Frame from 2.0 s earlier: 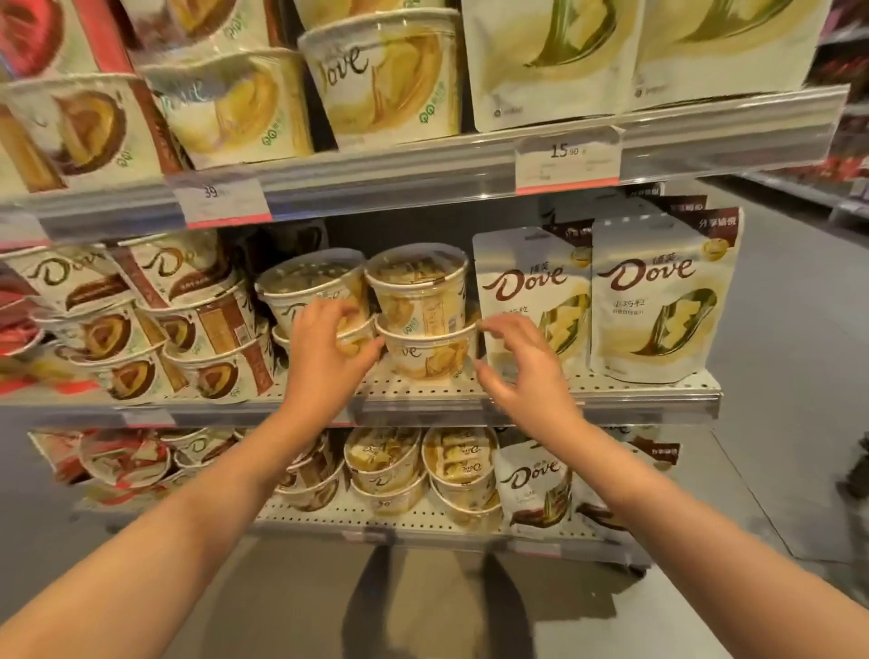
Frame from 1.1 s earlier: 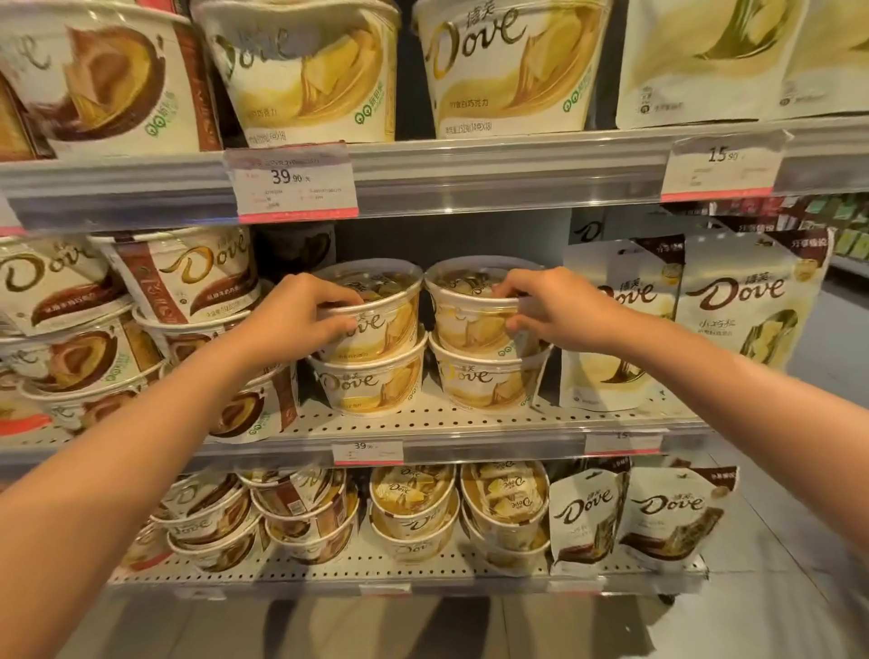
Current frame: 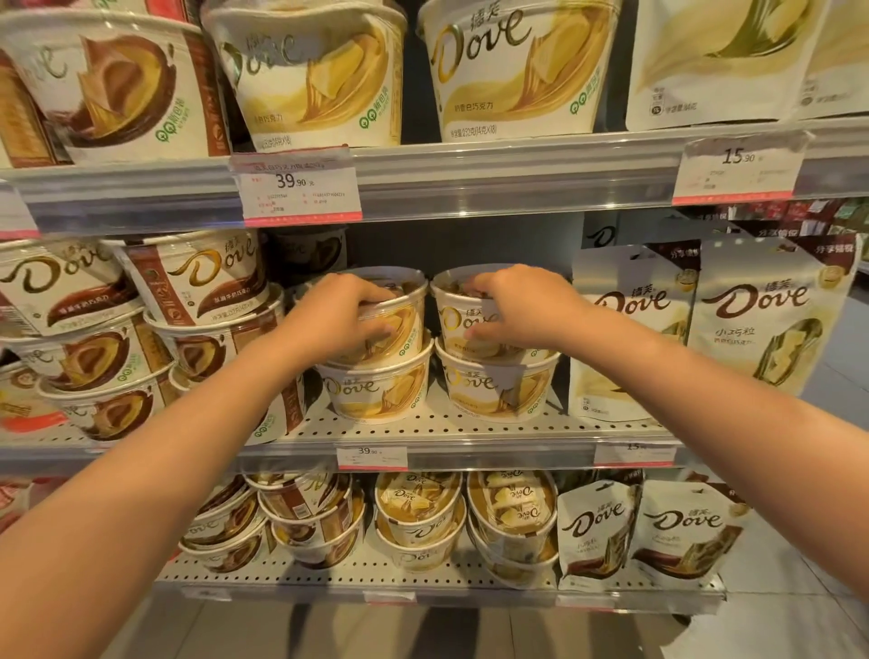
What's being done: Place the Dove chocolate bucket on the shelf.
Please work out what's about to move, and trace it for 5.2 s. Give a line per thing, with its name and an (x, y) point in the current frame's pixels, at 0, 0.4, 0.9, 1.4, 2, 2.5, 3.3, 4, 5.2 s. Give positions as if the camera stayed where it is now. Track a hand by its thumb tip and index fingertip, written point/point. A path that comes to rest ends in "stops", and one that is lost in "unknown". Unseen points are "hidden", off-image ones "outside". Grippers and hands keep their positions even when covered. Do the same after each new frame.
yellow Dove white chocolate bucket: (373, 317) (371, 317) (372, 316) (376, 315) (364, 315) (360, 317) (359, 318) (358, 316) (355, 304)
yellow Dove white chocolate bucket: (489, 312) (490, 314) (488, 314) (492, 313) (499, 312) (498, 313) (499, 318) (499, 315) (501, 294)
left hand: (397, 328)/(400, 290) (387, 325)/(397, 301) (381, 328)/(391, 304) (390, 323)/(387, 286) (428, 386)/(306, 364) (417, 392)/(304, 369) (407, 368)/(293, 351) (401, 345)/(307, 331) (439, 517)/(438, 486)
right hand: (461, 326)/(464, 281) (468, 322)/(472, 302) (480, 325)/(468, 294) (485, 296)/(472, 274) (462, 403)/(562, 355) (457, 399)/(561, 364) (470, 363)/(578, 324) (459, 345)/(562, 311) (494, 538)/(489, 496)

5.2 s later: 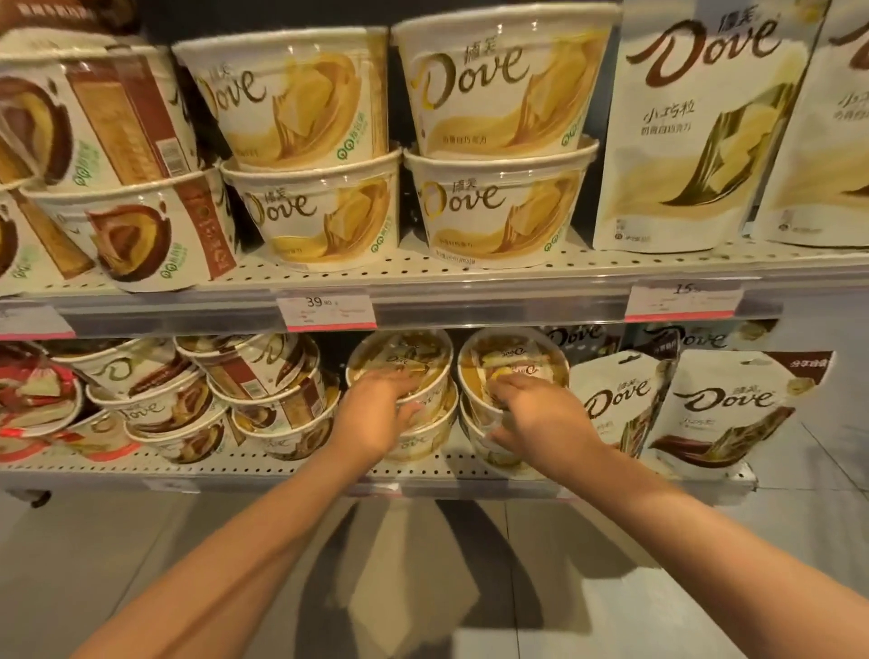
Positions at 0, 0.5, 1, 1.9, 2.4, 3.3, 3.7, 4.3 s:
yellow Dove white chocolate bucket: (414, 435) (414, 435) (414, 435) (414, 435) (402, 436) (400, 438) (395, 438) (392, 439)
left hand: (423, 398)/(422, 365) (398, 412)/(412, 380) (400, 402)/(413, 374) (419, 399)/(416, 393) (429, 445)/(344, 402) (426, 443)/(363, 387) (426, 449)/(348, 387) (425, 445)/(346, 395)
right hand: (488, 419)/(484, 374) (520, 417)/(498, 399) (500, 415)/(485, 371) (508, 409)/(500, 395) (510, 485)/(547, 455) (481, 438)/(553, 437) (487, 443)/(556, 434) (471, 448)/(551, 422)

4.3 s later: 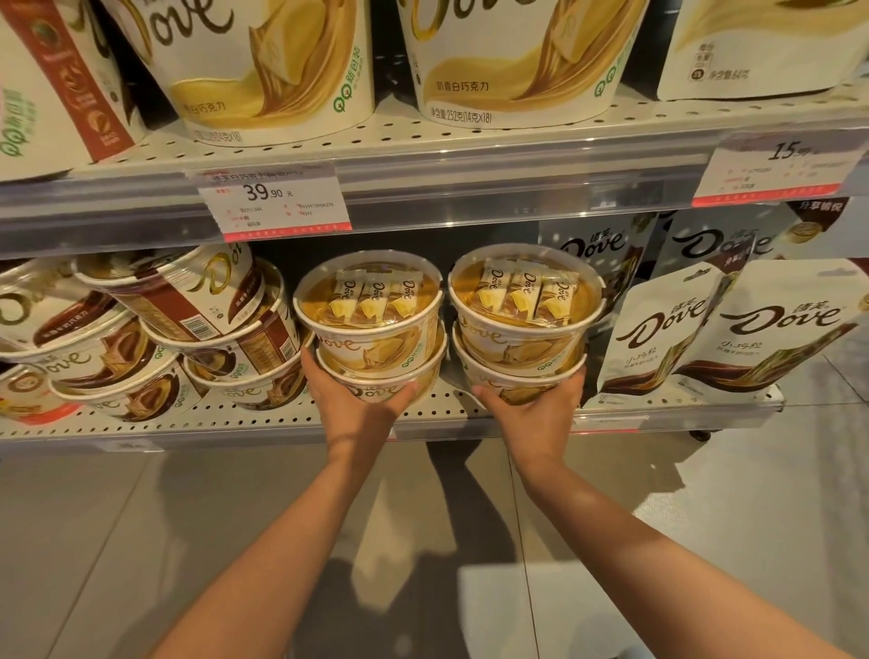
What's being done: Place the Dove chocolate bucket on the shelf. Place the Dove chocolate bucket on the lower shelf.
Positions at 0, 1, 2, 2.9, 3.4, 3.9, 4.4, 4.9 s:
yellow Dove white chocolate bucket: (369, 310) (367, 312) (365, 311) (373, 312) (396, 313) stops
left hand: (421, 383)/(322, 332) (419, 375)/(314, 332) (425, 347)/(316, 299) (397, 364)/(333, 314) (42, 332)/outside (62, 315)/(18, 322) (50, 325)/(23, 335) (31, 312)/(12, 325)
right hand: (474, 384)/(564, 350) (481, 394)/(583, 351) (478, 338)/(581, 306) (495, 364)/(576, 320) (201, 345)/(219, 279) (175, 329)/(175, 271) (221, 303)/(172, 253) (224, 309)/(182, 264)

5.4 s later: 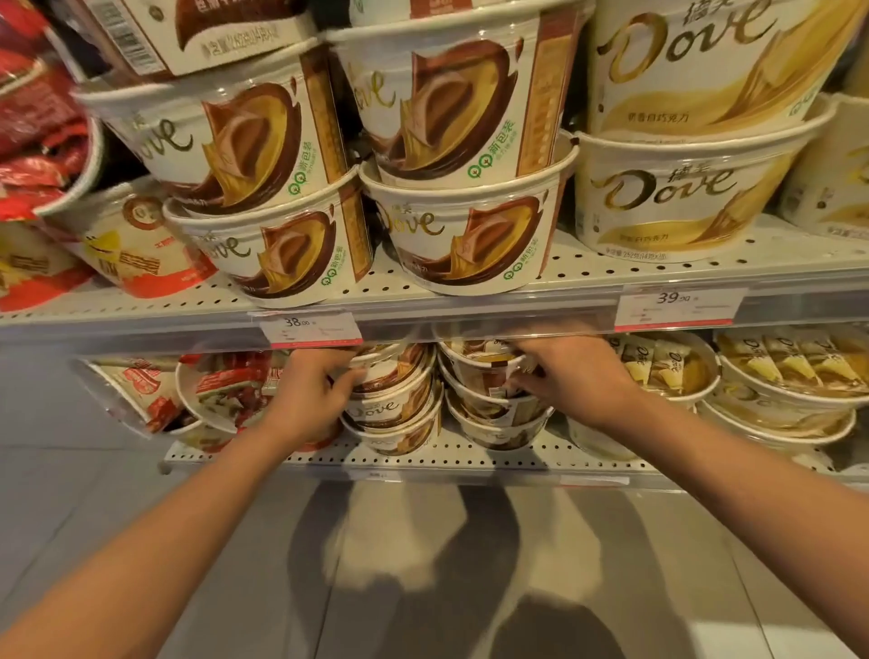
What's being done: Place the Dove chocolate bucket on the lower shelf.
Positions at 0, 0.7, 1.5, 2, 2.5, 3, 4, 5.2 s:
brown Dove milk chocolate bucket: (376, 364) (369, 353) (371, 352) (374, 350) (365, 355) (353, 362) (325, 398) (325, 398)
brown Dove milk chocolate bucket: (388, 402) (372, 407) (373, 405) (371, 406) (339, 422) stops
brown Dove milk chocolate bucket: (398, 435) (398, 435) (385, 443) stops
left hand: (361, 369)/(360, 382) (411, 424)/(323, 385) (397, 415)/(347, 368) (385, 416)/(344, 378) (360, 374)/(311, 330) (342, 364)/(316, 345) (484, 404)/(462, 328) (475, 374)/(468, 353)
right hand: (512, 378)/(501, 347) (426, 441)/(430, 408) (394, 415)/(422, 373) (410, 417)/(431, 372) (355, 396)/(417, 335) (360, 392)/(417, 336) (481, 394)/(560, 322) (455, 400)/(538, 329)

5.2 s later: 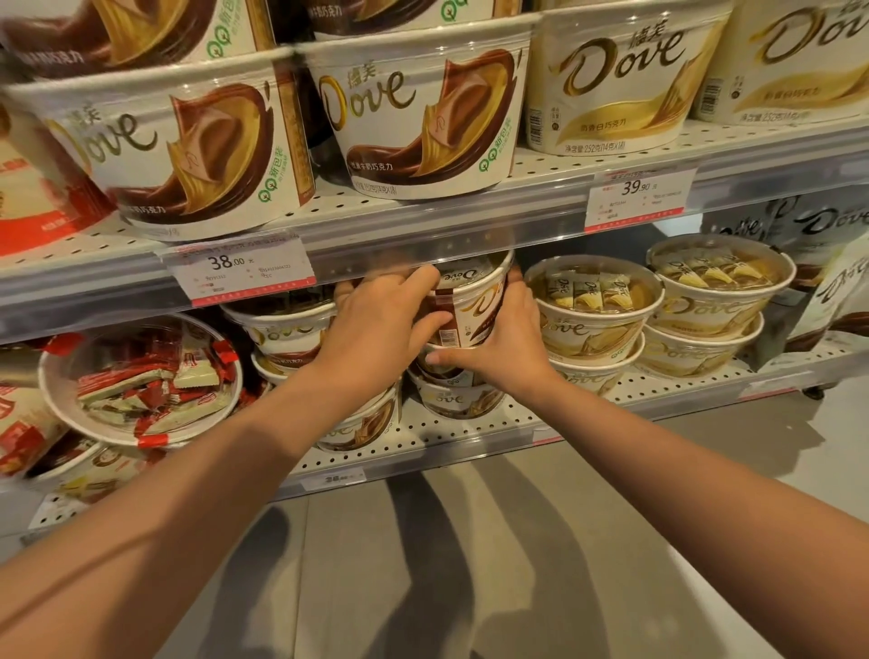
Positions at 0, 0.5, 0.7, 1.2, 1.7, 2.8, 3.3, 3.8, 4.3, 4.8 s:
left hand: (448, 310)/(436, 290) (429, 309)/(417, 304) (415, 306)/(413, 288) (467, 323)/(436, 281) (426, 312)/(428, 274) (472, 322)/(414, 291) (461, 366)/(413, 315) (436, 378)/(439, 387) (449, 388)/(456, 392) (433, 383)/(435, 387)
right hand: (425, 354)/(496, 270) (462, 361)/(484, 263) (471, 361)/(476, 302) (451, 358)/(475, 279) (449, 329)/(487, 268) (466, 317)/(518, 253) (481, 329)/(521, 267) (504, 321)/(504, 303) (494, 323)/(517, 296) (442, 373)/(528, 312)

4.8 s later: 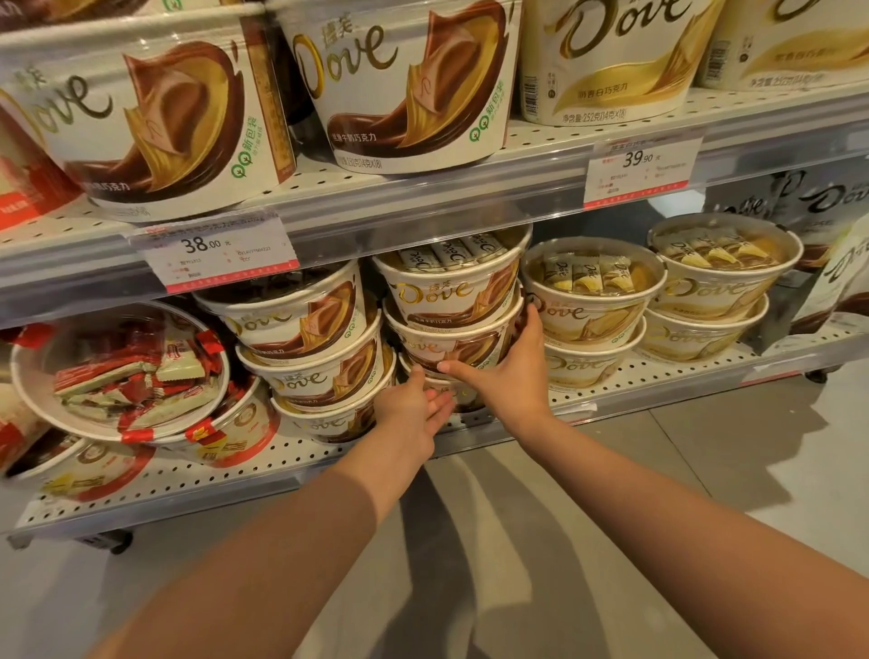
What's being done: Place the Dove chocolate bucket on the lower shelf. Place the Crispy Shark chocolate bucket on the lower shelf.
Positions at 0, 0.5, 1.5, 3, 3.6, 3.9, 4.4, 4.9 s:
red and cream Crispy Shark wafer bucket: (121, 370) (121, 370) (121, 370) (121, 370) (121, 370) (121, 370) (151, 369) (136, 365)
left hand: (428, 372)/(430, 377) (446, 382)/(450, 377) (418, 365)/(418, 387) (461, 309)/(386, 272) (316, 396)/(289, 359) (16, 453)/outside (94, 406)/(92, 410) (77, 389)/(68, 396)
right hand: (437, 362)/(525, 297) (463, 359)/(494, 297) (471, 351)/(514, 290) (470, 329)/(506, 255) (426, 337)/(441, 283) (241, 397)/(240, 363) (206, 394)/(232, 385) (163, 385)/(168, 384)

